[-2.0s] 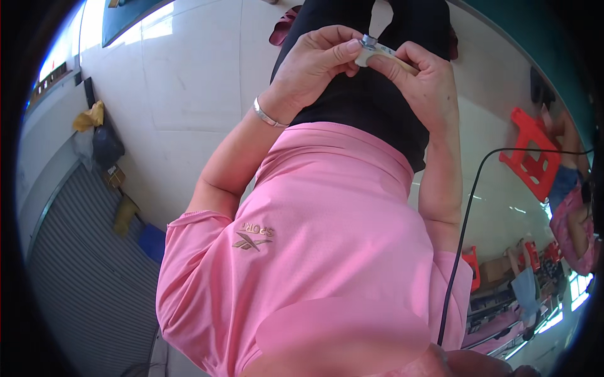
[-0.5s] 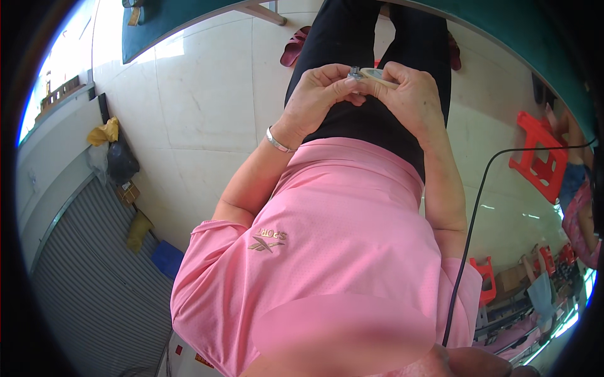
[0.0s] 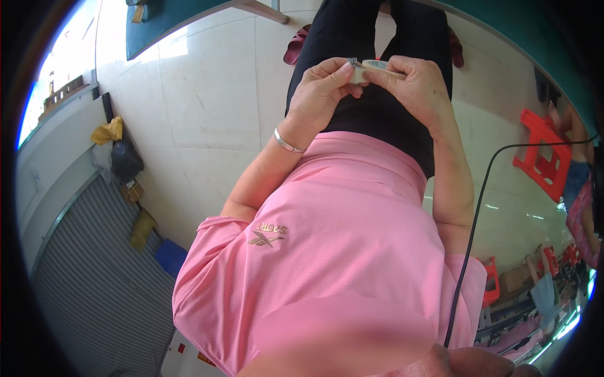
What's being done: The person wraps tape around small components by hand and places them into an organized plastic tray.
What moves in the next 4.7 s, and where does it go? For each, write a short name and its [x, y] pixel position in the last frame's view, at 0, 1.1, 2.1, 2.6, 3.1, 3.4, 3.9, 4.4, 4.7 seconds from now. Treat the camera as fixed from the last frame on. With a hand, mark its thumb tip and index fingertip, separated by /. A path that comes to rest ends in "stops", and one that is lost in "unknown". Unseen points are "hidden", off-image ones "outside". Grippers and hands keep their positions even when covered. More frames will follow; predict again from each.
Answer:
roll of beige masking tape: [384, 69] [389, 72] [405, 70] [399, 70] [397, 74] [399, 73] [408, 81] stops
small metal component: [356, 72] [358, 70] [361, 62] [370, 70] [371, 73] [376, 72] [388, 78] [382, 74] [383, 72]
left hand: [344, 63]/[359, 65] [351, 69]/[357, 59] [362, 70]/[362, 52] [361, 73]/[372, 63] [371, 75]/[382, 67] [377, 86]/[376, 63] [389, 94]/[387, 70] [381, 82]/[383, 69] [378, 77]/[384, 67]
right hand: [367, 73]/[392, 84] [370, 73]/[401, 89] [380, 79]/[399, 83] [382, 73]/[401, 85] [379, 78]/[399, 87] [384, 76]/[401, 85] [392, 84]/[398, 90] [385, 84]/[400, 91] [386, 83]/[408, 94]

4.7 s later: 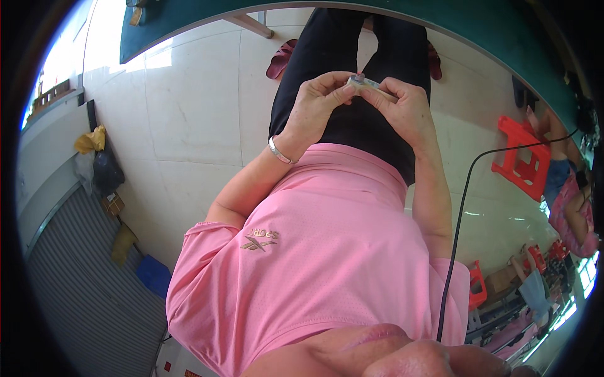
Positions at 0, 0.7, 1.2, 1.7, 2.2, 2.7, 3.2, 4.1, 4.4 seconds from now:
small metal component: [358, 83] [360, 82] [358, 84] [358, 90] [353, 91] [351, 87] [352, 87] [350, 95] [350, 95]
left hand: [353, 88]/[359, 78] [357, 92]/[360, 76] [362, 95]/[360, 79] [355, 98]/[357, 82] [358, 104]/[361, 85] [351, 96]/[355, 82] [352, 93]/[357, 83] [343, 103]/[353, 89] [343, 101]/[355, 87]

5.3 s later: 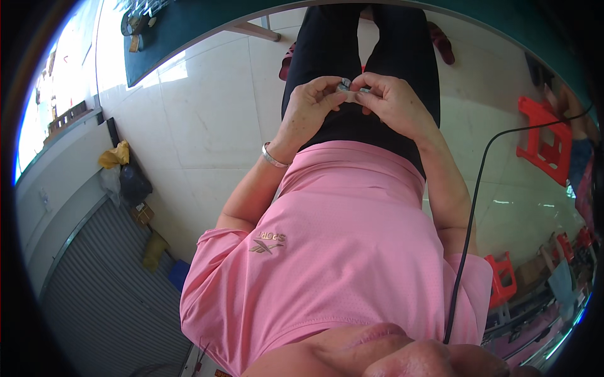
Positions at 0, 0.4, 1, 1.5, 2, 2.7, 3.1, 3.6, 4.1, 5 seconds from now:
roll of beige masking tape: [370, 93] [377, 91] [387, 87] [381, 82] [383, 82] [375, 88] [376, 81] [384, 61] [385, 58] [383, 51]
small metal component: [343, 89] [348, 87] [346, 82] [351, 86] [338, 84] [341, 81] [328, 83] hidden hidden hidden
left hand: [345, 94]/[346, 84] [350, 94]/[351, 83] [339, 80]/[356, 72] [357, 86]/[364, 85] [346, 83]/[349, 85] [348, 90]/[352, 74] [325, 77]/[339, 76] unknown
right hand: [358, 94]/[355, 93] [355, 92]/[359, 93] [392, 71]/[389, 68] [380, 81]/[382, 75] [377, 87]/[381, 76] [370, 96]/[379, 63] [384, 90]/[389, 53] [398, 51]/[394, 29] stops

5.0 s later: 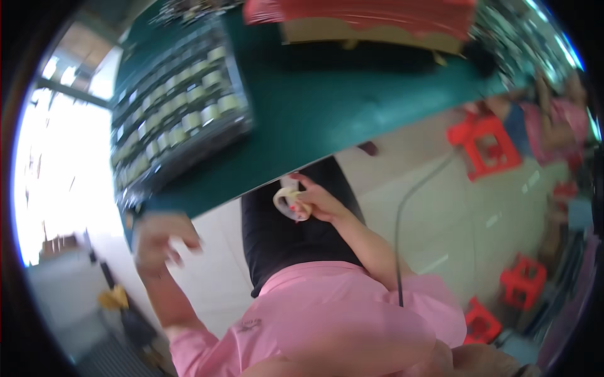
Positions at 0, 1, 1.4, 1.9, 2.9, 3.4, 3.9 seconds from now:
roll of beige masking tape: [292, 203] [303, 191] [298, 196] [299, 197] [303, 195] [301, 200] [303, 204]
left hand: [189, 236]/[199, 229] [310, 200]/[312, 188] [304, 183]/[309, 180] [309, 202]/[310, 188] [307, 180]/[304, 186] [295, 195]/[296, 199] [307, 192]/[310, 196]
right hand: [301, 196]/[293, 176] [313, 175]/[302, 166] [307, 179]/[294, 168] [308, 183]/[295, 167] [313, 177]/[302, 172] [310, 180]/[306, 186] [311, 176]/[308, 185]

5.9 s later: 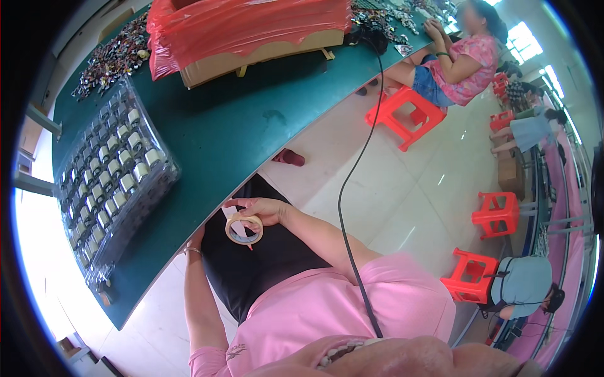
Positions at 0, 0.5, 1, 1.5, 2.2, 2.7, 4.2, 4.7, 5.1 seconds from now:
roll of beige masking tape: [243, 228] [251, 244] [246, 236] [251, 238] [248, 241] [240, 244] [257, 249] [262, 252] [257, 256]
small metal component: hidden hidden hidden hidden hidden hidden [39, 217] [228, 254] [235, 254]
left hand: [205, 212]/[201, 210] [226, 248]/[211, 232] [219, 257]/[220, 250] [238, 245]/[238, 240] [246, 250]/[242, 254] [238, 253]/[233, 256] [47, 225]/[49, 204] [230, 260]/[219, 242] [238, 260]/[231, 244]
right hand: [239, 212]/[226, 206] [250, 242]/[241, 220] [253, 247]/[240, 216] [257, 251]/[240, 225] [252, 250]/[247, 241] [247, 246]/[247, 243] [256, 248]/[261, 247] [256, 245]/[262, 244] [247, 252]/[258, 250]

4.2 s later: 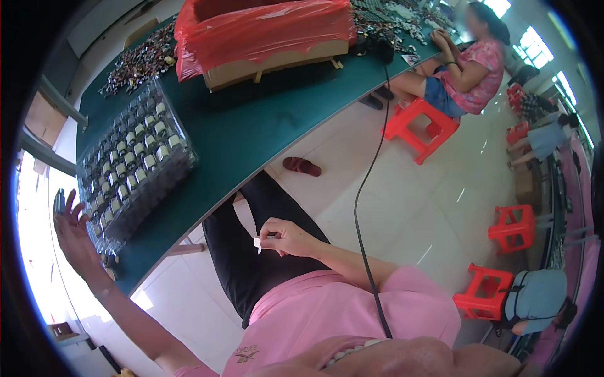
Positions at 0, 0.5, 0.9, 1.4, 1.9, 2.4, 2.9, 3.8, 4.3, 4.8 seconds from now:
small metal component: [59, 202] [237, 250] [245, 251] [253, 249] [257, 248] [258, 246] [262, 245] [254, 253] stops
left hand: [67, 210]/[71, 192] [239, 255]/[230, 240] [247, 256]/[241, 242] [252, 254]/[248, 239] [255, 253]/[251, 239] [259, 251]/[255, 239] [256, 245]/[259, 238] [248, 254]/[251, 246] [244, 257]/[249, 251] [259, 257]/[250, 248]
right hand: [264, 244]/[268, 244] [264, 241]/[270, 241] [255, 248]/[266, 247] [257, 247]/[269, 245] [259, 248]/[271, 245] [263, 246]/[271, 241] [267, 243]/[271, 239] [257, 251]/[271, 245] stops

